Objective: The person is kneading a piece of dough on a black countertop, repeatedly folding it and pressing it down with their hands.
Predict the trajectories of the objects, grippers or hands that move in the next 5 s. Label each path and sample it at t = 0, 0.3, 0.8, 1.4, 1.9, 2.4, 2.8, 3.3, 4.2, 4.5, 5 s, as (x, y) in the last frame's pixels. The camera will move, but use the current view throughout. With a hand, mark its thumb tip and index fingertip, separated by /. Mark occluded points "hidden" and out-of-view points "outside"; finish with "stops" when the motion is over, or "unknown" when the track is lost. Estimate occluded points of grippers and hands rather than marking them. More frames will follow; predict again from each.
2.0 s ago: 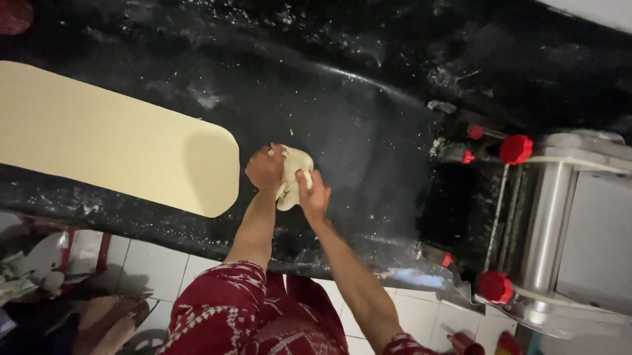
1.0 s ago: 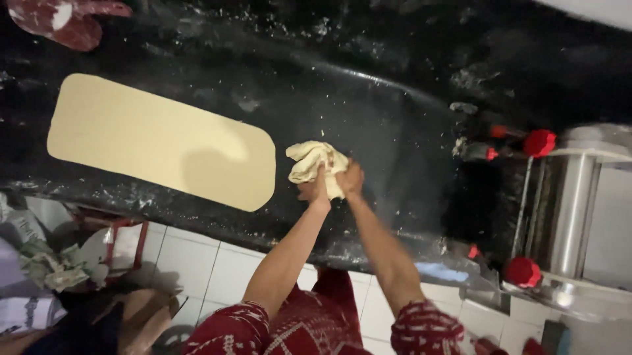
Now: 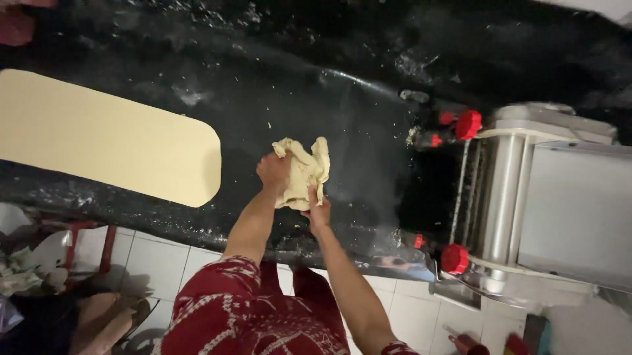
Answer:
left hand: (291, 151)/(281, 162) (289, 161)/(278, 156) (297, 156)/(284, 147) (284, 139)/(273, 128) (301, 190)/(274, 164) (278, 169)/(271, 158) (274, 160)/(265, 149) (281, 164)/(267, 166) (284, 133)/(276, 144) (300, 143)/(284, 131) (310, 133)/(304, 124)
right hand: (310, 184)/(312, 190) (321, 177)/(324, 184) (315, 173)/(317, 177) (320, 193)/(324, 201) (291, 164)/(308, 136) (298, 151)/(317, 146) (320, 163)/(335, 161) (314, 161)/(329, 157) (334, 158)/(346, 156) (325, 160)/(349, 138) (324, 144)/(331, 142)

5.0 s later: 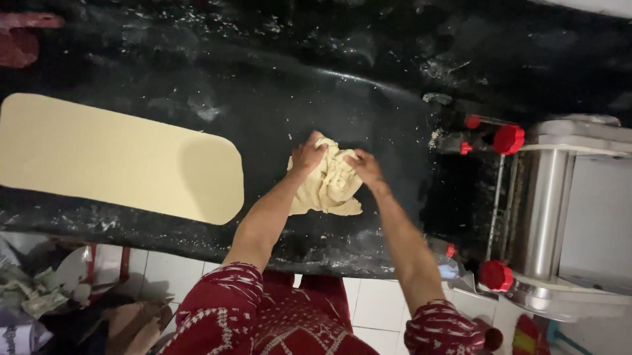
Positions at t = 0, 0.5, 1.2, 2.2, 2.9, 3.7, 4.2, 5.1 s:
left hand: (327, 144)/(319, 133) (321, 143)/(309, 139) (346, 184)/(335, 156) (316, 159)/(301, 144) (324, 169)/(319, 150) (323, 158)/(319, 145) (344, 180)/(335, 153) (343, 195)/(337, 152)
right hand: (341, 155)/(347, 151) (368, 162)/(366, 164) (339, 192)/(364, 180) (339, 188)/(371, 159) (324, 166)/(329, 152) (337, 152)/(347, 141) (342, 151)/(352, 144) (347, 204)/(366, 164)

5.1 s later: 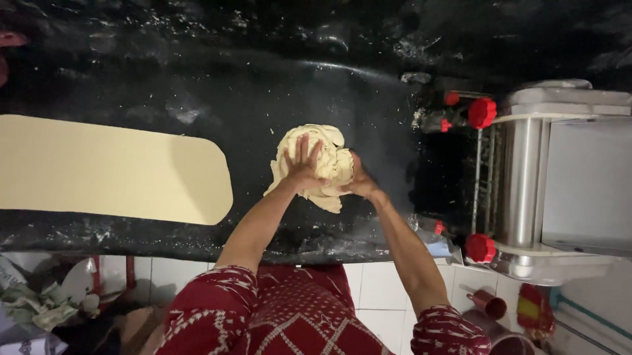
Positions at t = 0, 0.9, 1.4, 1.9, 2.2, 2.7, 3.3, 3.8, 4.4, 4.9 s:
left hand: (332, 182)/(322, 140) (346, 190)/(325, 152) (344, 192)/(327, 148) (348, 188)/(328, 151) (338, 188)/(329, 151) (343, 188)/(331, 151) (284, 177)/(257, 166) (290, 189)/(289, 182) (297, 175)/(271, 167) (299, 173)/(289, 175)
right hand: (338, 190)/(353, 149) (344, 173)/(350, 169) (342, 168)/(352, 165) (333, 149)/(346, 150) (331, 142)/(345, 143) (335, 139)/(348, 143) (324, 202)/(344, 194) (322, 197)/(335, 193) (322, 191)/(338, 188) (332, 195)/(339, 195)

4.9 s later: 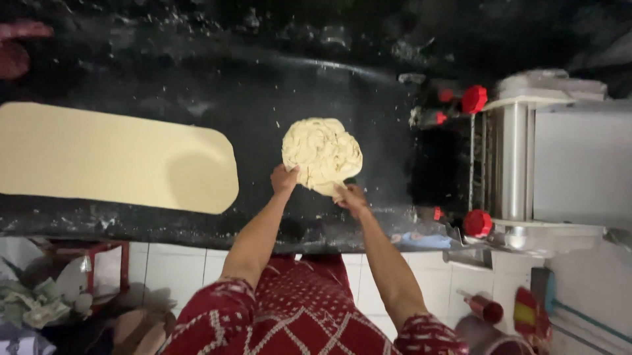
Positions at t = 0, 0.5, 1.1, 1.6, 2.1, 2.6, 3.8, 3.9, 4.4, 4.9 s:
left hand: (301, 167)/(292, 169) (306, 171)/(291, 169) (307, 177)/(292, 171) (331, 148)/(321, 130) (350, 127)/(342, 120) (348, 121)/(340, 118) (323, 105)/(322, 100) (321, 104)/(322, 101) (308, 129)/(302, 119) (305, 127)/(296, 117)
right hand: (334, 184)/(341, 187) (337, 182)/(342, 186) (340, 171)/(345, 178) (338, 167)/(347, 174) (335, 169)/(342, 176) (360, 130)/(360, 130) (328, 112)/(331, 113) (328, 115)/(332, 118) (331, 117)/(335, 120) (332, 143)/(338, 128)

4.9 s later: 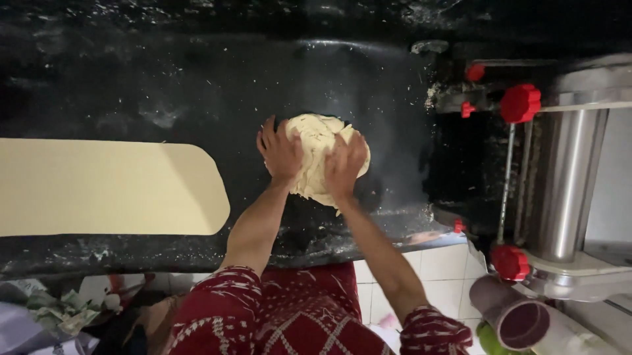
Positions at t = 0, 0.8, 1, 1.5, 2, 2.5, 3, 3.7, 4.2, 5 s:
left hand: (297, 132)/(285, 119) (330, 178)/(338, 158) (329, 211)/(336, 165) (327, 210)/(334, 167) (341, 208)/(333, 164) (352, 177)/(318, 134) (348, 181)/(315, 131) (324, 154)/(312, 137) (320, 150)/(311, 137) (287, 149)/(275, 134)
right hand: (330, 153)/(336, 133) (361, 169)/(363, 154) (331, 203)/(349, 194) (338, 190)/(345, 179) (335, 176)/(352, 169) (337, 174)/(353, 170) (364, 149)/(369, 143) (350, 138)/(359, 128) (364, 154)/(369, 146) (353, 146)/(364, 146)

